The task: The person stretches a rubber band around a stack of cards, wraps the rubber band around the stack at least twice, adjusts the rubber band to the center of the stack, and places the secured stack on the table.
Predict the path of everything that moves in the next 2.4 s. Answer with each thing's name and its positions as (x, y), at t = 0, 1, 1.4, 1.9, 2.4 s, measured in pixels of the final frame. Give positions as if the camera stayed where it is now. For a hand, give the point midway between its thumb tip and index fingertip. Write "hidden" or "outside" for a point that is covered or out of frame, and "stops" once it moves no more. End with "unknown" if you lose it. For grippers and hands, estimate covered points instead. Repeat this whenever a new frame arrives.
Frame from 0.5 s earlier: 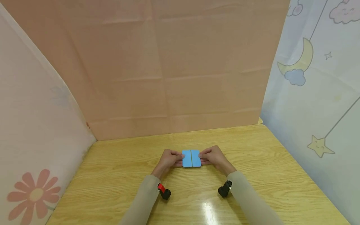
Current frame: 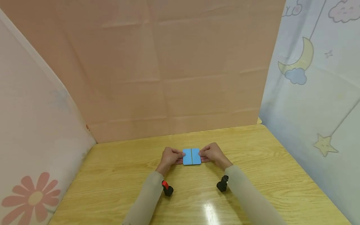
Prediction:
right hand: (202, 155) (202, 155) (202, 155) (208, 156) (209, 152)

